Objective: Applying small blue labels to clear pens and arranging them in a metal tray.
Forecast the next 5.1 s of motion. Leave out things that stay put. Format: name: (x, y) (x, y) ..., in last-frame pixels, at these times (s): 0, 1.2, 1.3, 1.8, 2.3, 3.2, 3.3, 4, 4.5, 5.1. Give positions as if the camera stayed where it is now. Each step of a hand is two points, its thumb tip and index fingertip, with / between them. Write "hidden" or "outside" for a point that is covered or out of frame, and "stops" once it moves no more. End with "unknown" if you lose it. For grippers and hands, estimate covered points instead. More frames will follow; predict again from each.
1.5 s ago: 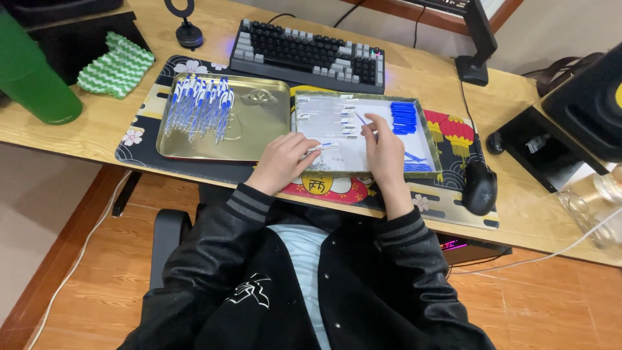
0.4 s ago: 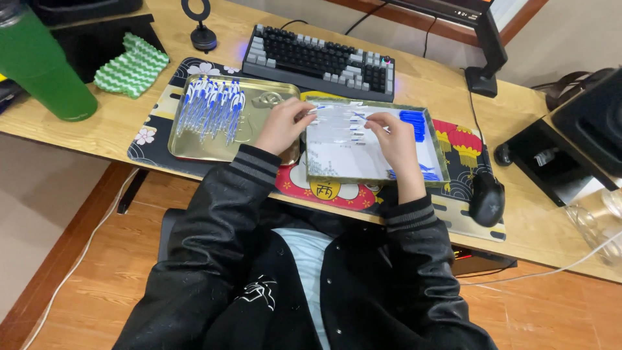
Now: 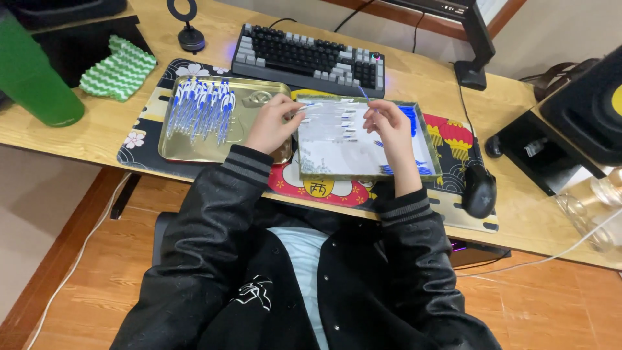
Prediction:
clear pen barrel with white clip: (301, 110) (312, 113) (315, 114) (315, 118) (315, 116) (316, 116) (316, 115) (320, 114) (310, 116) (312, 117)
thin blue ink refill: (367, 98) (375, 100) (372, 101) (371, 101) (366, 103) (353, 107) (351, 107) (334, 111) hidden hidden
left hand: (301, 115)/(304, 107) (313, 121)/(314, 111) stops
right hand: (376, 113)/(370, 102) (378, 96)/(377, 91) (376, 96)/(375, 91) (372, 98)/(373, 94) (370, 99)/(368, 95) (361, 103)/(358, 97) (359, 105)/(357, 100) (360, 102)/(366, 98) (361, 114)/(362, 111) (394, 137)/(388, 134)

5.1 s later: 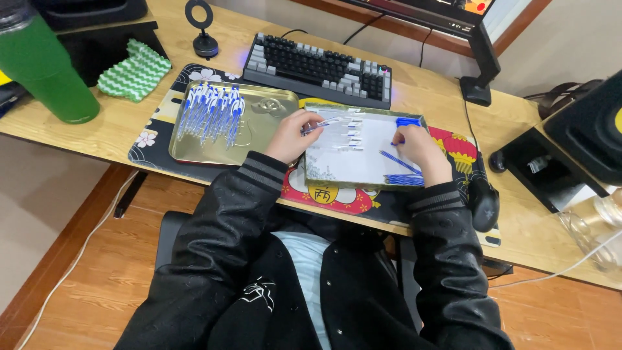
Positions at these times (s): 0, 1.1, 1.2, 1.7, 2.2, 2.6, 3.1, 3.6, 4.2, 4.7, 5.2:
blue pen grip section: hidden (370, 114) (363, 110) (359, 115) (357, 119) (356, 124) (350, 119) hidden hidden hidden hidden
right hand: (399, 148)/(393, 144) (369, 119)/(367, 108) (359, 118)/(358, 106) (358, 115)/(366, 106) (352, 120)/(360, 114) (344, 126)/(347, 120) (359, 114)/(357, 113) (347, 127)/(346, 125) (345, 129)/(345, 126) (353, 121)/(338, 122) (350, 125)/(340, 124)

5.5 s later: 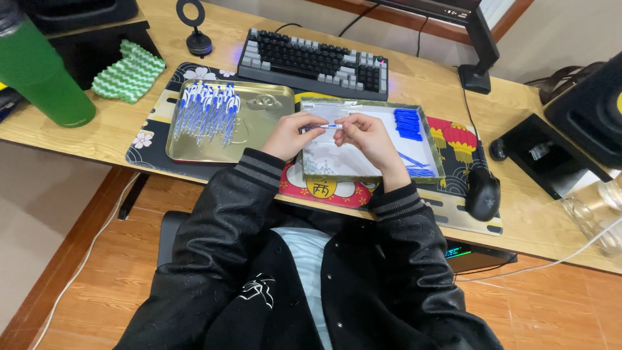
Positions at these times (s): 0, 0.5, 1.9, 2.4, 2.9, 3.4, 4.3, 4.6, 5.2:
clear pen barrel with white clip: (326, 125) (328, 123) (326, 131) (324, 115) (325, 124) (324, 128) (325, 119) (315, 106) hidden
blue pen grip section: hidden hidden hidden (346, 108) (345, 122) (346, 119) (346, 114) (332, 98) hidden
left hand: (323, 130)/(328, 122) (323, 126)/(327, 119) (322, 133)/(327, 125) (319, 122)/(320, 112) (321, 128)/(324, 120) (320, 133)/(322, 125) (320, 126)/(322, 118) (312, 115)/(312, 107) (238, 107)/(237, 97)
right hand: (344, 123)/(337, 121) (351, 112)/(334, 114) (339, 129)/(335, 127) (366, 104)/(352, 107) (351, 111)/(333, 115) (341, 126)/(336, 126) (361, 107)/(348, 110) stops

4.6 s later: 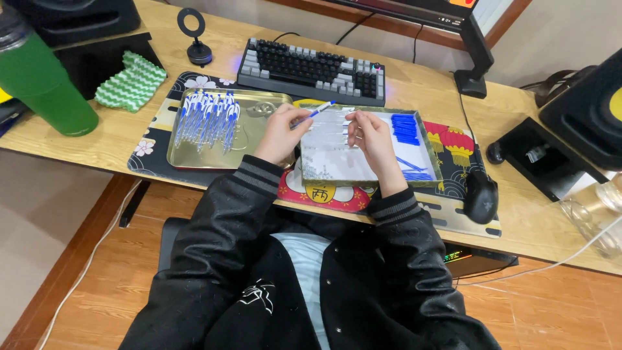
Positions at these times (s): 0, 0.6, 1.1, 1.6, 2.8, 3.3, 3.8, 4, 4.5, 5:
clear pen barrel with white clip: (313, 113) hidden hidden (244, 120) stops
clear pen barrel with white clip: hidden hidden hidden hidden (326, 136) (313, 119) (302, 108) (305, 112) stops
left hand: (310, 121)/(311, 114) (238, 115)/(237, 104) (234, 114)/(235, 111) (322, 136)/(325, 135) (316, 137)/(321, 131) (311, 126)/(312, 123) (298, 115)/(301, 112) (301, 119)/(304, 112) (304, 123)/(307, 115) (305, 124)/(307, 116)
right hand: (359, 113)/(346, 116) (354, 114)/(343, 118) (354, 115)/(343, 119) (332, 142)/(335, 136) (333, 144)/(333, 139) (339, 164)/(340, 152) (329, 160)/(329, 152) (311, 169)/(312, 157) (306, 162)/(305, 158) (305, 159)/(303, 148)

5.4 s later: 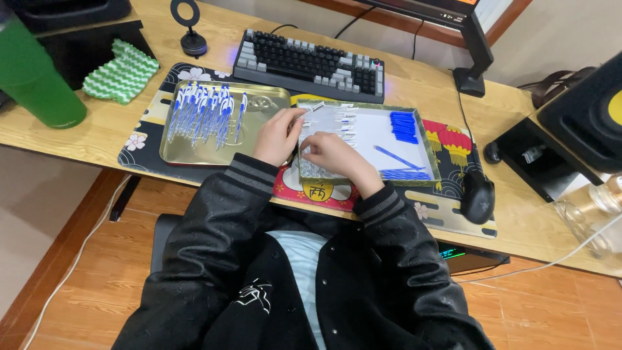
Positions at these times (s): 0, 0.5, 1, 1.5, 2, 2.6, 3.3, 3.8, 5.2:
clear pen barrel with white clip: (307, 111) (307, 112) (307, 113) (308, 113) (310, 126) (311, 129) (309, 125) (309, 125) (306, 137)
thin blue ink refill: (398, 158) (398, 158) (398, 158) (398, 158) (398, 158) (398, 158) (398, 158) (392, 162) (339, 139)
left hand: (303, 121)/(306, 112) (303, 122)/(306, 112) (303, 123)/(307, 113) (303, 122)/(306, 114) (304, 131)/(306, 125) (302, 132)/(307, 127) (304, 134)/(308, 124) (303, 134)/(308, 124) (313, 141)/(313, 137)
right hand: (305, 158)/(301, 149) (308, 152)/(305, 144) (312, 154)/(314, 151) (303, 159)/(306, 153) (336, 129)/(333, 121) (334, 128)/(333, 124) (362, 124)/(359, 122) (392, 164)/(394, 162) (346, 137)/(340, 133)

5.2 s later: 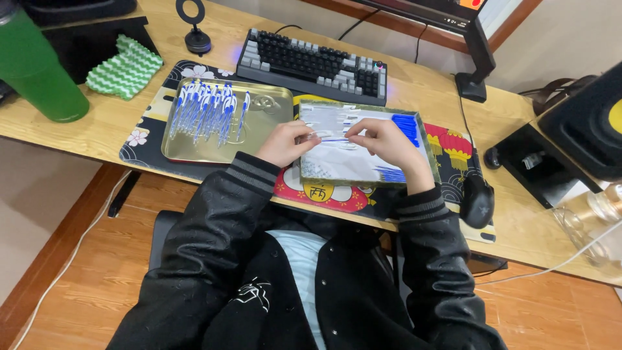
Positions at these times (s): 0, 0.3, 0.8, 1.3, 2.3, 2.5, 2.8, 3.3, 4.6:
clear pen barrel with white clip: (309, 137) (309, 134) (313, 133) (310, 129) (306, 125) (304, 122) (311, 125) stops
thin blue ink refill: (345, 139) (343, 138) (351, 133) (347, 122) (339, 119) (338, 114) (347, 117) (365, 114) (348, 118)
left hand: (316, 141)/(316, 137) (315, 139)/(316, 135) (314, 139)/(315, 133) (315, 132)/(313, 131) (310, 130)/(312, 124) (308, 127)/(310, 121) (311, 130)/(313, 124) stops
right hand: (349, 138)/(343, 134) (349, 138)/(343, 132) (349, 137)/(345, 130) (406, 325)/(368, 337) (369, 106)/(365, 88) (359, 113)/(370, 94) (355, 117)/(350, 110) (377, 108)/(366, 105) (351, 116)/(346, 106)

